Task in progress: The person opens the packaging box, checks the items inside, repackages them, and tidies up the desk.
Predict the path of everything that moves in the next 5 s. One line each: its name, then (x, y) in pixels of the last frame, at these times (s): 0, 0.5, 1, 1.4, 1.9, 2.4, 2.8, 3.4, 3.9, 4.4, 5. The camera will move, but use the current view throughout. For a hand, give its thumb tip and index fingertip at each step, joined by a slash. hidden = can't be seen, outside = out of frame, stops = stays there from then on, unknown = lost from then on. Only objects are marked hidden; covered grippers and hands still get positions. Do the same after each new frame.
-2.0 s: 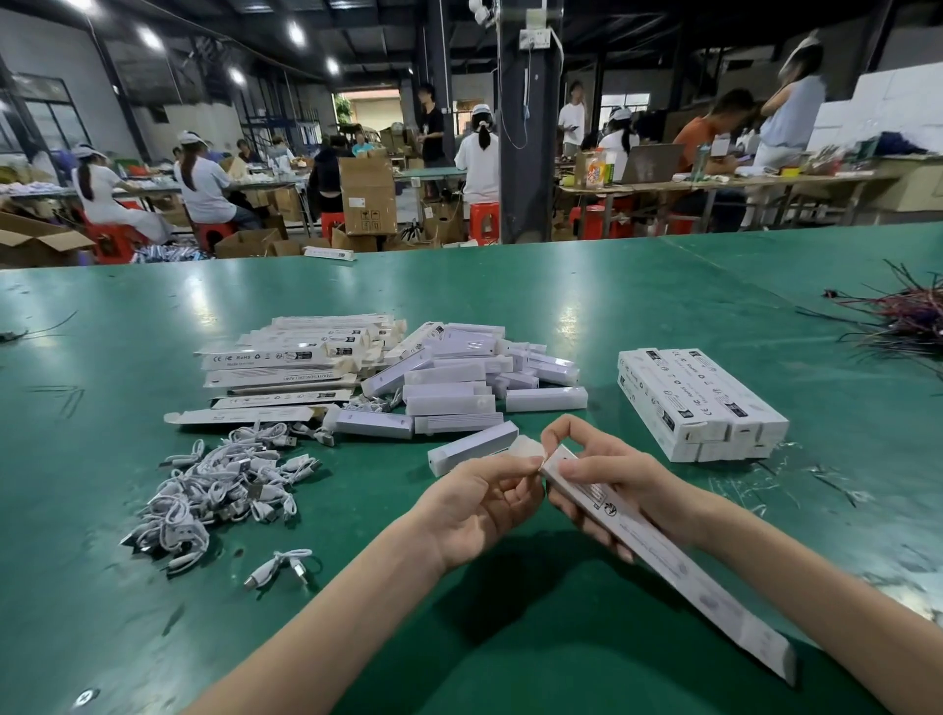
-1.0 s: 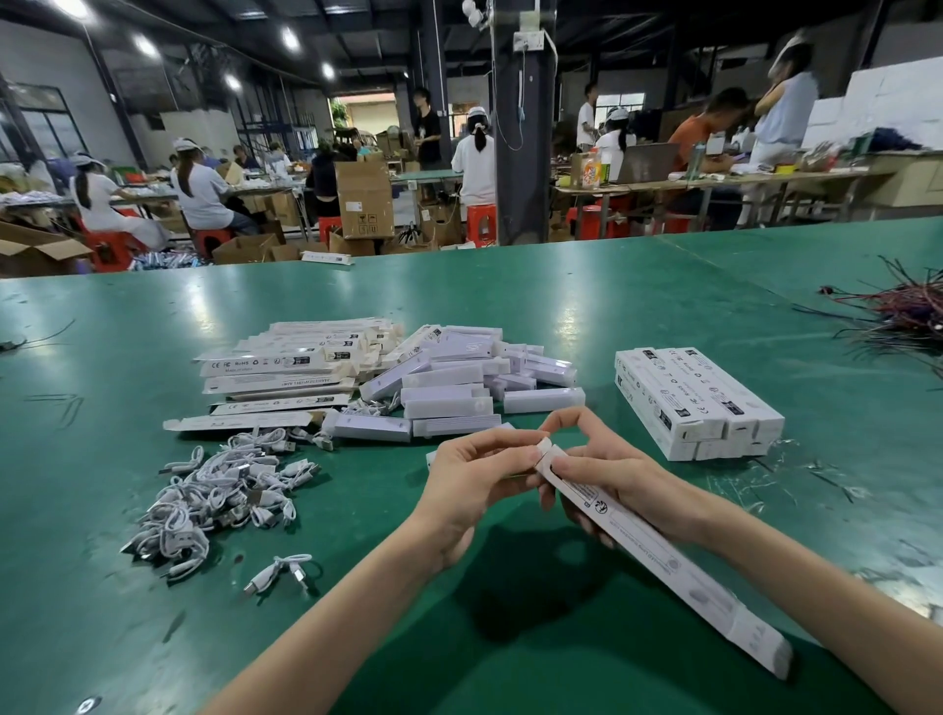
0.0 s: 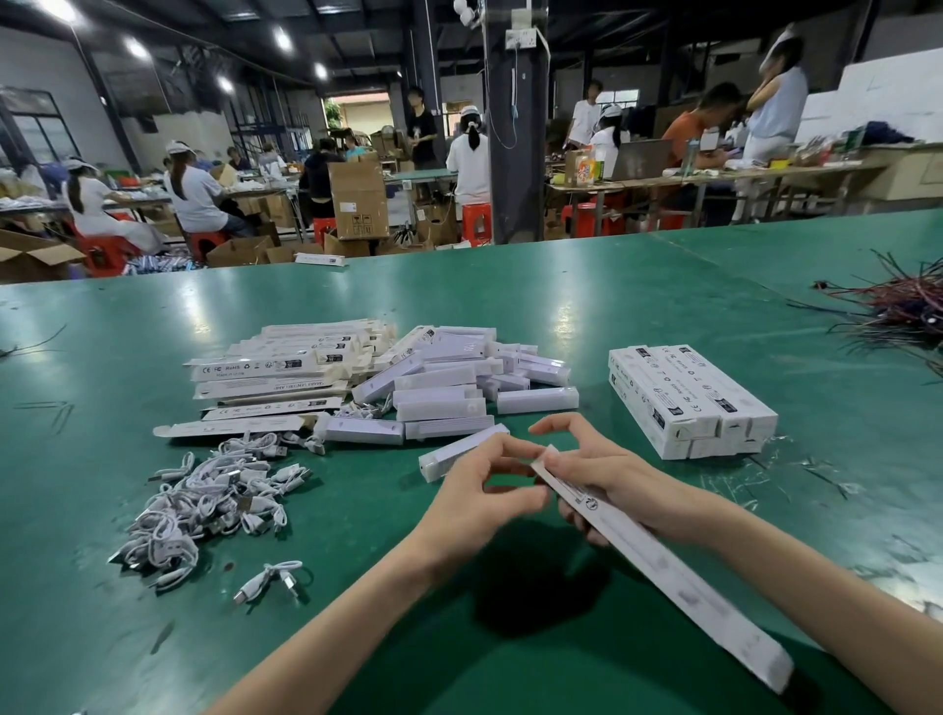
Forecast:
long white cardboard box: (656, 568) (549, 481) (524, 441) (547, 412) (547, 412) (573, 403) (571, 394) (563, 415) (532, 426) stops
white sensor lamp bar: (460, 450) (460, 450) (460, 450) (460, 450) (460, 450) (436, 366) (439, 369) (440, 401) (431, 403) hidden hidden
coiled white USB cable: (271, 579) (271, 579) (271, 579) (271, 579) (372, 474) hidden hidden hidden (349, 468) stops
left hand: (555, 497)/(549, 461) (581, 491)/(560, 438) (548, 461)/(546, 424) (363, 539)/(338, 497) (356, 457)/(364, 457) (419, 389)/(410, 379) (433, 400)/(425, 384) (399, 414)/(430, 389) (470, 419)/(459, 388) (478, 430)/(464, 395) (474, 418)/(449, 390)
right hand: (534, 455)/(526, 435) (557, 412)/(542, 420) (524, 474)/(515, 408) (537, 456)/(538, 416) (541, 455)/(533, 419) (564, 431)/(558, 395) (580, 427)/(569, 387) (577, 437)/(560, 404) (550, 460)/(536, 423) (550, 465)/(529, 419) (550, 464)/(519, 420)

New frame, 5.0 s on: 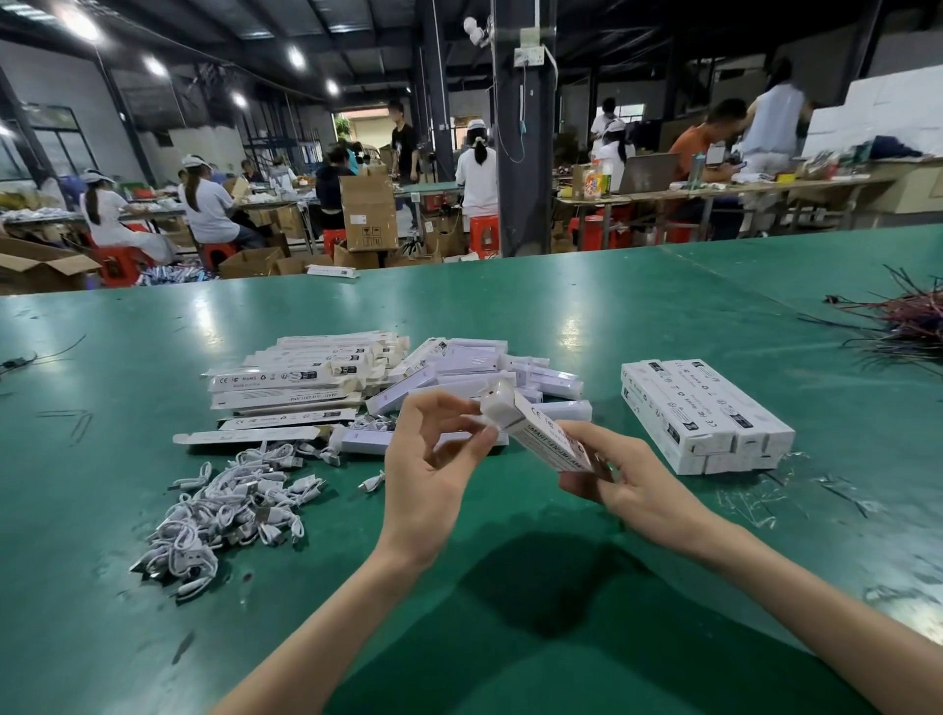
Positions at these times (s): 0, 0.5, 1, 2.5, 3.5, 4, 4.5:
long white cardboard box: (547, 439) (546, 454) (554, 463) (591, 433) (589, 435) (592, 431) (588, 438)
coiled white USB cable: (373, 481) (373, 481) (373, 481) (456, 439) (498, 453) stops
left hand: (494, 432)/(470, 405) (494, 427)/(474, 392) (485, 428)/(476, 404) (468, 442)/(483, 432) (512, 440)/(507, 437) (504, 450)/(507, 437) (502, 445)/(497, 444)
right hand: (566, 479)/(536, 434) (552, 482)/(530, 443) (549, 486)/(530, 452) (563, 461)/(571, 419) (574, 457)/(574, 418) (580, 456)/(573, 417) (572, 457)/(576, 421)

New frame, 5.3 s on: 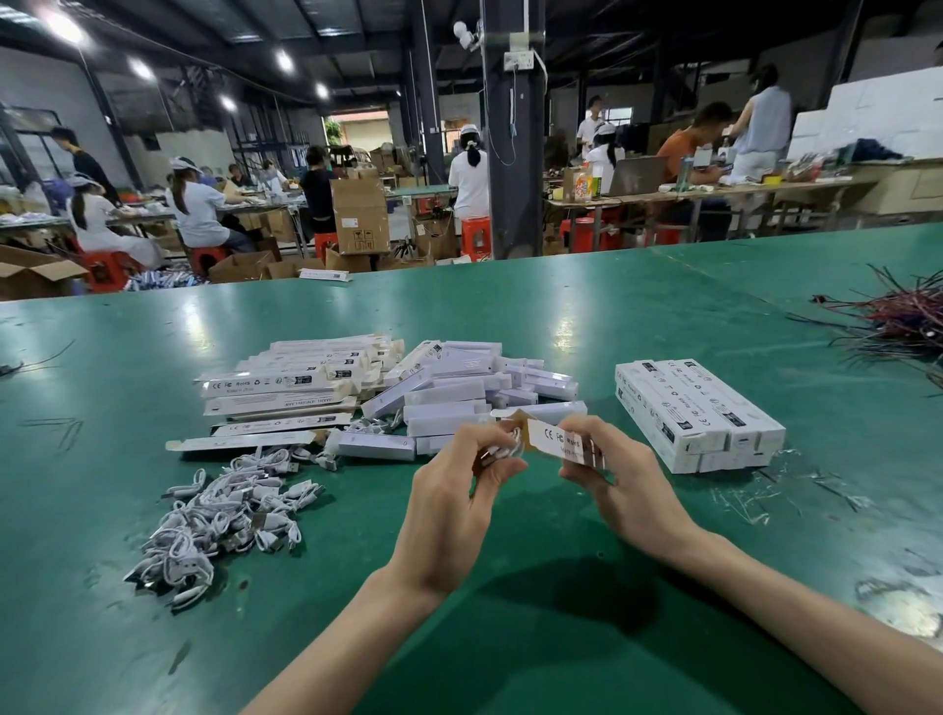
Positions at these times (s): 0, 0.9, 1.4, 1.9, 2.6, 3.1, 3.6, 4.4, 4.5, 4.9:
long white cardboard box: (561, 442) (551, 452) (548, 453) (582, 513) (606, 538) (615, 542) (613, 554) (629, 550) stops
left hand: (518, 457)/(511, 437) (508, 453)/(510, 435) (514, 462)/(534, 458) (509, 446)/(510, 427) (510, 454)/(511, 444) (517, 461)/(525, 450) (533, 501)/(551, 456) (520, 446)/(537, 460) (531, 462)/(537, 459) (537, 484)/(546, 463)
right hand: (569, 466)/(560, 432) (581, 475)/(546, 445) (578, 477)/(548, 444) (555, 521)/(526, 414) (539, 488)/(517, 447) (551, 526)/(527, 498) (543, 528)/(546, 467) (546, 502)/(536, 466) stops

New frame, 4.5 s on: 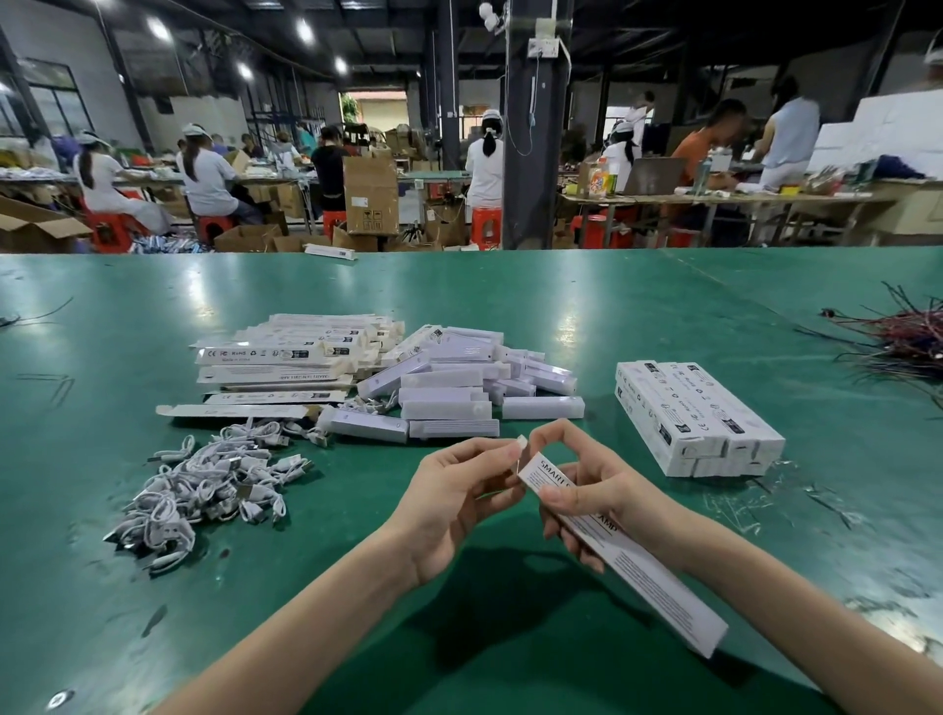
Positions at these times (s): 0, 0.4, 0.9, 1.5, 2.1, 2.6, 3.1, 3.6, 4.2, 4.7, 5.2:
long white cardboard box: (617, 548) (619, 542) (608, 548) (607, 548) (625, 547) (669, 345) (725, 382) (731, 381) (732, 383) (721, 380) (722, 383)
left hand: (524, 452)/(531, 449) (528, 475)/(539, 454) (512, 477)/(521, 467) (516, 456)/(522, 457) (535, 480)/(542, 468) (533, 480)/(530, 438) (525, 479)/(529, 441) stops
right hand: (536, 494)/(531, 458) (537, 491)/(534, 458) (531, 496)/(529, 461) (529, 494)/(535, 451) (538, 493)/(537, 450) (734, 311)/(733, 281) (739, 410)/(763, 386) (741, 403)/(774, 423) (735, 389)/(763, 417) (718, 402)/(751, 389) (733, 387)/(761, 427)

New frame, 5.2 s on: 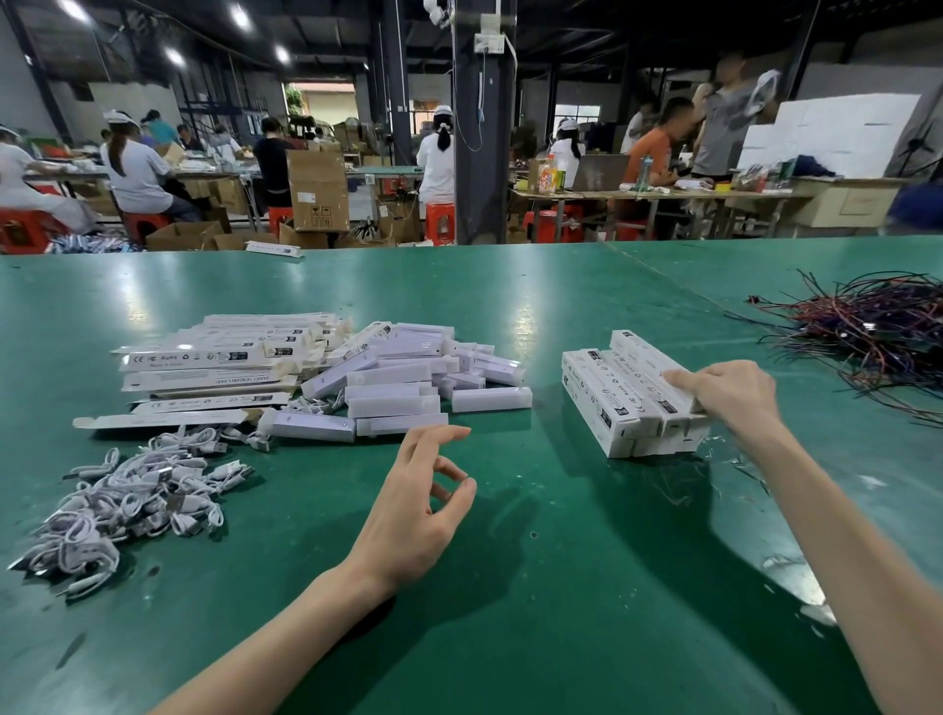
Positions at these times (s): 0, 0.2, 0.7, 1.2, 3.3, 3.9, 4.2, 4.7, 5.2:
long white cardboard box: (189, 358) (189, 358) (189, 358) (205, 352) (439, 424) (416, 395) (460, 406) (443, 425) (477, 476)
left hand: (471, 477)/(472, 431) (471, 477)/(472, 432) (283, 378)/(300, 343) (197, 360)/(227, 327) (475, 436)/(467, 413) (462, 411)/(437, 369) (431, 402)/(391, 343) (423, 398)/(380, 349) (430, 429)/(418, 395)
right hand: (666, 371)/(692, 407) (664, 373)/(694, 407) (641, 349)/(654, 338) (495, 443)/(489, 432) (431, 454)/(468, 438) (435, 441)/(434, 383) (450, 459)/(419, 417) (420, 455)/(410, 417) (435, 438)/(422, 383)

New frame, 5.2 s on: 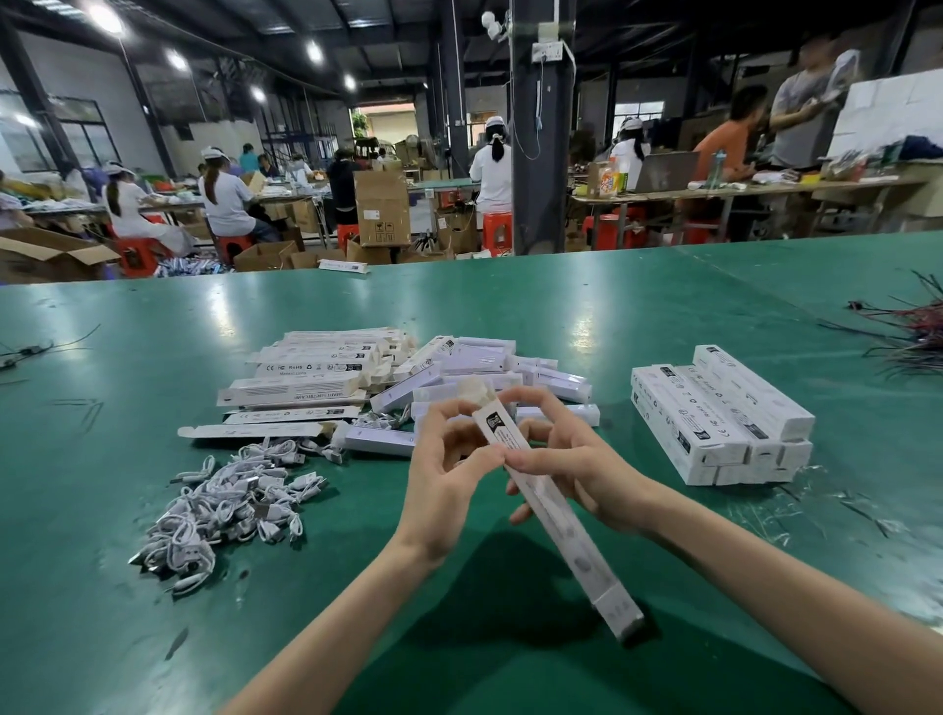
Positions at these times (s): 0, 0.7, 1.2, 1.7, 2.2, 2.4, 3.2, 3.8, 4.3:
long white cardboard box: (551, 506) (589, 522) (599, 538) (598, 536) (599, 532) (600, 535) (603, 538) (581, 511) (520, 430)
left hand: (499, 451)/(486, 416) (495, 424)/(512, 422) (504, 447)/(497, 424) (502, 439)/(505, 435) (494, 446)/(502, 440) (501, 453)/(509, 448) (500, 451)/(511, 455) (553, 504)/(547, 441) (512, 451)/(502, 424)
right hand: (505, 461)/(491, 404) (520, 461)/(508, 423) (516, 464)/(510, 442) (513, 462)/(515, 427) (512, 456)/(505, 430) (510, 462)/(503, 428) (510, 464)/(500, 433) (525, 423)/(521, 426) (524, 440)/(517, 414)

